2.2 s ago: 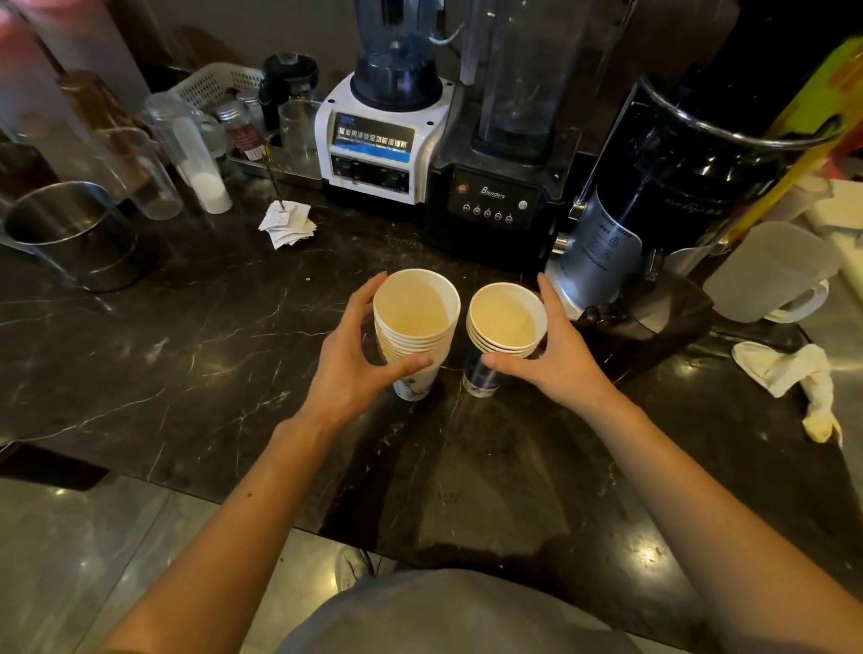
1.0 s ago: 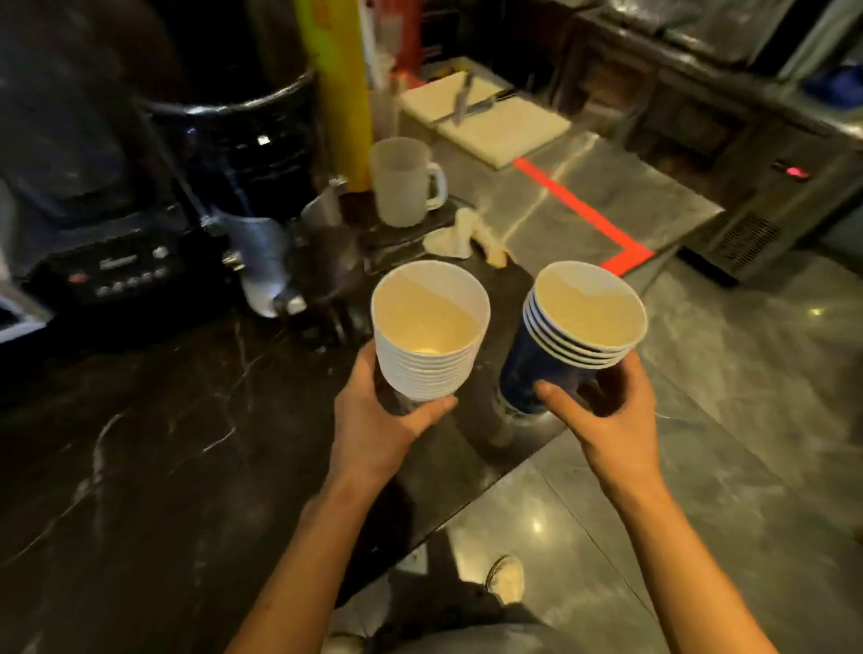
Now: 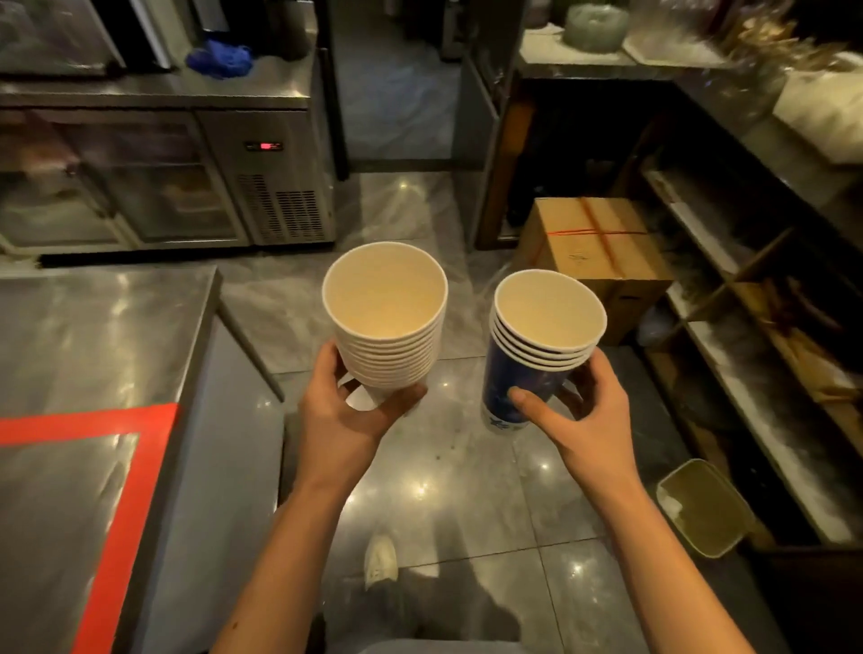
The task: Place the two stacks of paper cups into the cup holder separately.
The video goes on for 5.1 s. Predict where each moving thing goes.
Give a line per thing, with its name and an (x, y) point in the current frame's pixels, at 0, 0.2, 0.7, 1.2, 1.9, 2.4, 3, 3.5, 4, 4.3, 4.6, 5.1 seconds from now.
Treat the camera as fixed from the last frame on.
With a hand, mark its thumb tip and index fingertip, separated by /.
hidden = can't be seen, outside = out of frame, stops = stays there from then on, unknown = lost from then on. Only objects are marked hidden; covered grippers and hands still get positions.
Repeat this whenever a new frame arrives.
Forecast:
stack of white paper cups: (386, 324) (416, 240) (587, 147) (733, 103) (849, 89) outside outside outside stops
stack of blue paper cups: (539, 345) (541, 263) (682, 178) (823, 129) outside outside outside outside outside outside outside outside
left hand: (427, 391)/(369, 328) (443, 296)/(399, 246) (606, 184)/(578, 143) (738, 131)/(718, 100) (849, 101)/(841, 87) outside outside outside outside outside outside outside
right hand: (512, 392)/(557, 326) (513, 303)/(557, 253) (659, 198)/(710, 167) (795, 136)/(847, 132) outside outside outside outside outside outside outside outside

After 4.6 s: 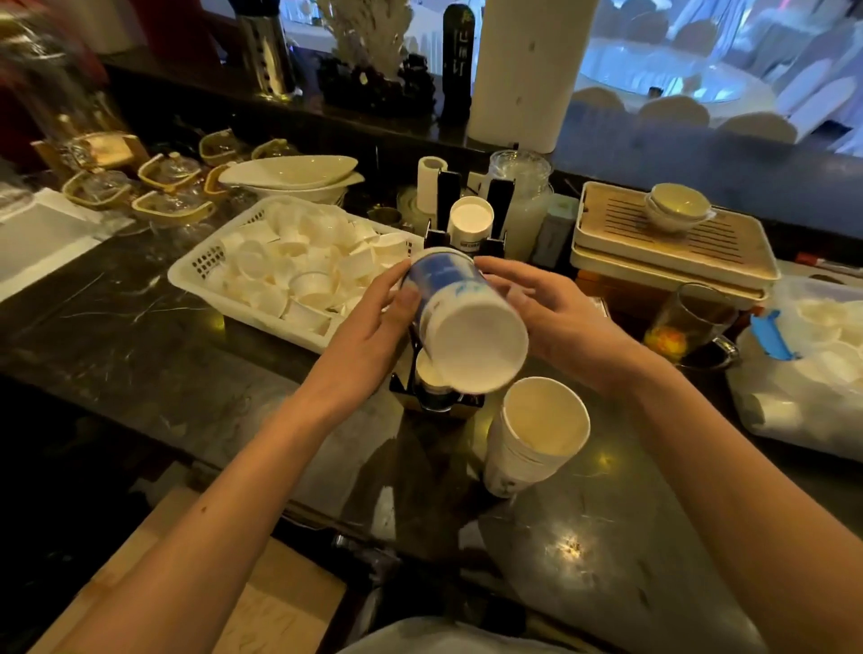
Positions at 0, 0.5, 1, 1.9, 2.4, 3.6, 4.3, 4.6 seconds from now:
stack of white paper cups: (534, 436) (534, 436) (534, 436) (534, 436) (533, 436) (499, 318) (470, 244) (457, 266)
stack of blue paper cups: (462, 317) (445, 307) (436, 340) (439, 371) stops
left hand: (438, 281)/(440, 250) (404, 269)/(425, 284) (410, 312)/(419, 304) (426, 370)/(419, 340) (513, 489)/(490, 411) (476, 275)/(459, 220) (445, 237)/(456, 239) (444, 249)/(447, 266)
right hand: (497, 294)/(474, 262) (485, 304)/(458, 323) (459, 329)/(461, 358) (488, 340)/(489, 325) (584, 442)/(573, 397) (529, 280)/(514, 237) (486, 232)/(479, 273) (481, 245)/(477, 302)

